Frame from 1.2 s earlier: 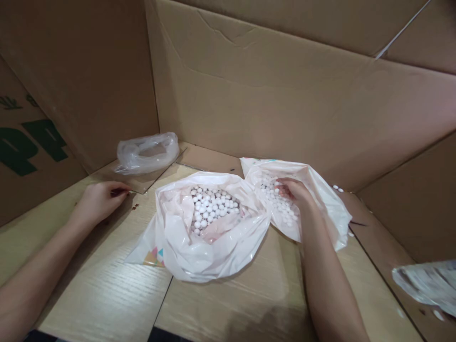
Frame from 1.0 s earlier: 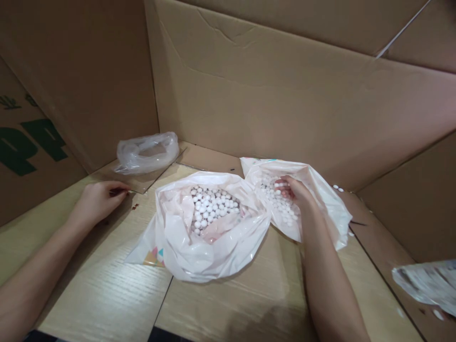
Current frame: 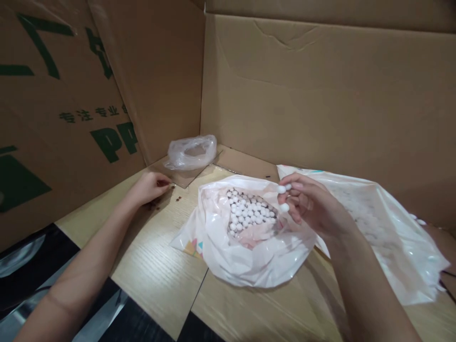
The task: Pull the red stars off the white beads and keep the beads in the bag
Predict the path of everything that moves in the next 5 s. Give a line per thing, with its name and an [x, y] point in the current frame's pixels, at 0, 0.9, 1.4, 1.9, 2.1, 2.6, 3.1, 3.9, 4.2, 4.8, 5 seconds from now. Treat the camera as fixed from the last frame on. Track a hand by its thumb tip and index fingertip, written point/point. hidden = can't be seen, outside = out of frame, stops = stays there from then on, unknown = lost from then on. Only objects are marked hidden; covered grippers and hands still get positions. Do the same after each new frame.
small bunch of white beads: [284, 194] [246, 198] [239, 202] [238, 203] [237, 204] [236, 207] [236, 205] [261, 189] [260, 189] [246, 199] [240, 206]
tiny red star: hidden [232, 216] [226, 218] [224, 220] [224, 221] hidden hidden hidden hidden hidden hidden
left hand: [171, 187]/[171, 186] [229, 220]/[231, 220] [224, 222]/[227, 221] [224, 222]/[226, 222] [224, 223]/[225, 223] [224, 227]/[223, 224] [222, 222]/[225, 216] [178, 200]/[179, 202] [186, 188]/[184, 190] [218, 209]/[216, 208] [220, 215]/[218, 212]
right hand: [286, 189]/[280, 187] [245, 213]/[246, 192] [235, 217]/[239, 197] [233, 219]/[238, 200] [232, 220]/[237, 201] [230, 226]/[234, 206] [231, 221]/[236, 203] [251, 203]/[254, 187] [251, 203]/[253, 187] [237, 208]/[240, 198] [232, 213]/[232, 206]

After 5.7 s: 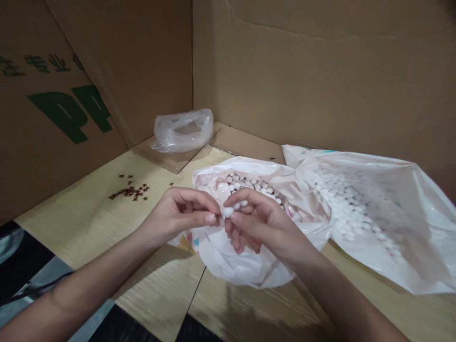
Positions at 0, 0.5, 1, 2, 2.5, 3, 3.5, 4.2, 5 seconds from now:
small bunch of white beads: [234, 208] [230, 213] [227, 220] [252, 194] [259, 187] [250, 190] [236, 213] [233, 216] [230, 220]
tiny red star: hidden hidden hidden hidden hidden [208, 192] [226, 218] [224, 223] hidden
left hand: [217, 221]/[219, 216] [219, 224]/[219, 220] [221, 226]/[216, 221] [159, 179]/[163, 174] [169, 187]/[173, 188] [211, 196]/[206, 195] [222, 221]/[224, 222] [223, 227]/[225, 226] [222, 227]/[223, 227]
right hand: [231, 217]/[227, 210] [229, 220]/[229, 215] [228, 226]/[226, 222] [243, 199]/[242, 194] [248, 193]/[245, 187] [247, 194]/[238, 189] [232, 216]/[214, 205] [232, 223]/[210, 204] [225, 229]/[205, 202]

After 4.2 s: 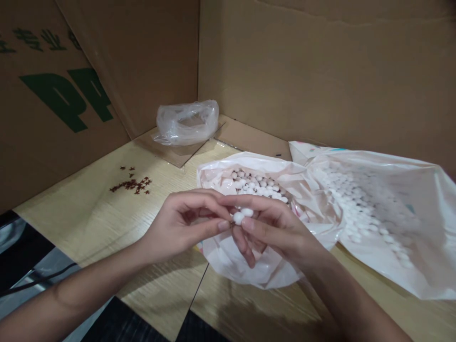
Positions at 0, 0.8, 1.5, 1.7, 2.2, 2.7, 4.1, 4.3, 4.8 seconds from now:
small bunch of white beads: [242, 216] [238, 220] [273, 189] [283, 189] [281, 188] [278, 182] [265, 185] [254, 196] [231, 215]
left hand: [230, 226]/[233, 225] [228, 226]/[230, 226] [165, 170]/[169, 165] [148, 181]/[155, 175] [146, 188]/[156, 185] [156, 181]/[161, 178] [216, 202]/[213, 199] [222, 217]/[223, 216] [221, 226]/[222, 224]
right hand: [241, 222]/[217, 201] [233, 228]/[211, 198] [261, 193]/[244, 174] [270, 192]/[249, 171] [268, 192]/[249, 172] [263, 185]/[251, 173] [261, 185]/[242, 182] [248, 207]/[243, 201] [234, 218]/[227, 210]

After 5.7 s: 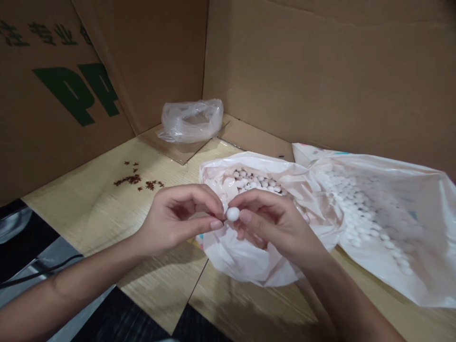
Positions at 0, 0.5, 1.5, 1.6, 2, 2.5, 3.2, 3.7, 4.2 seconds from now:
small bunch of white beads: [233, 214] [233, 216] [230, 221] [230, 222] [228, 223] [255, 195] hidden hidden hidden
left hand: [222, 227]/[222, 220] [223, 227]/[225, 218] [225, 228]/[225, 225] [224, 229]/[224, 225] [223, 229]/[222, 226] [203, 186]/[204, 182] [187, 164]/[184, 159] [186, 168]/[185, 162] [188, 171]/[188, 165]
right hand: [237, 213]/[230, 210] [236, 215]/[231, 213] [229, 226]/[228, 219] [230, 222]/[227, 219] [227, 222]/[224, 221] [255, 204]/[256, 192] [339, 166]/[328, 159] [334, 188]/[340, 180] [319, 186]/[328, 178]

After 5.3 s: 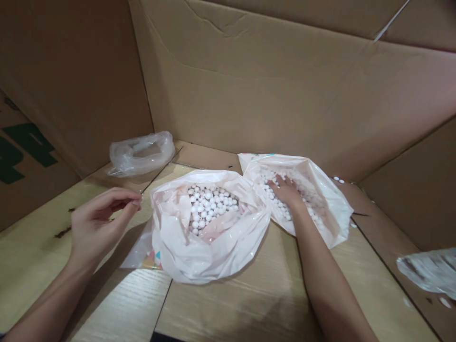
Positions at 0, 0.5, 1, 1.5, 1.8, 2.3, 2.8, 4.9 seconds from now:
handful of white beads: hidden [289, 179] [282, 179] [270, 180] [217, 198] [204, 212] [201, 214] hidden
left hand: [140, 204]/[140, 201] [138, 204]/[138, 201] [136, 202]/[137, 199] [119, 199]/[120, 196] [91, 215]/[97, 210] [116, 223]/[120, 226] [112, 220]/[113, 225] [176, 241]/[184, 233]
right hand: [270, 180]/[277, 176] [285, 167]/[279, 174] unknown

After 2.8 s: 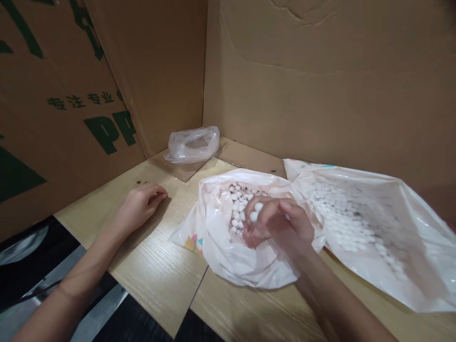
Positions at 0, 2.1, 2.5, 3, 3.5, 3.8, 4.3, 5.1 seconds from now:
handful of white beads: [256, 212] hidden [241, 239] [241, 238] [266, 226] [263, 226] [247, 242] [234, 247]
tiny red star: hidden hidden hidden hidden hidden hidden [207, 183] [228, 224]
left hand: [166, 195]/[165, 199] [223, 231]/[235, 225] [231, 238]/[236, 226] [229, 235]/[237, 226] [160, 190]/[166, 190] [159, 199]/[163, 201] [203, 188]/[204, 183] [227, 223]/[229, 225]

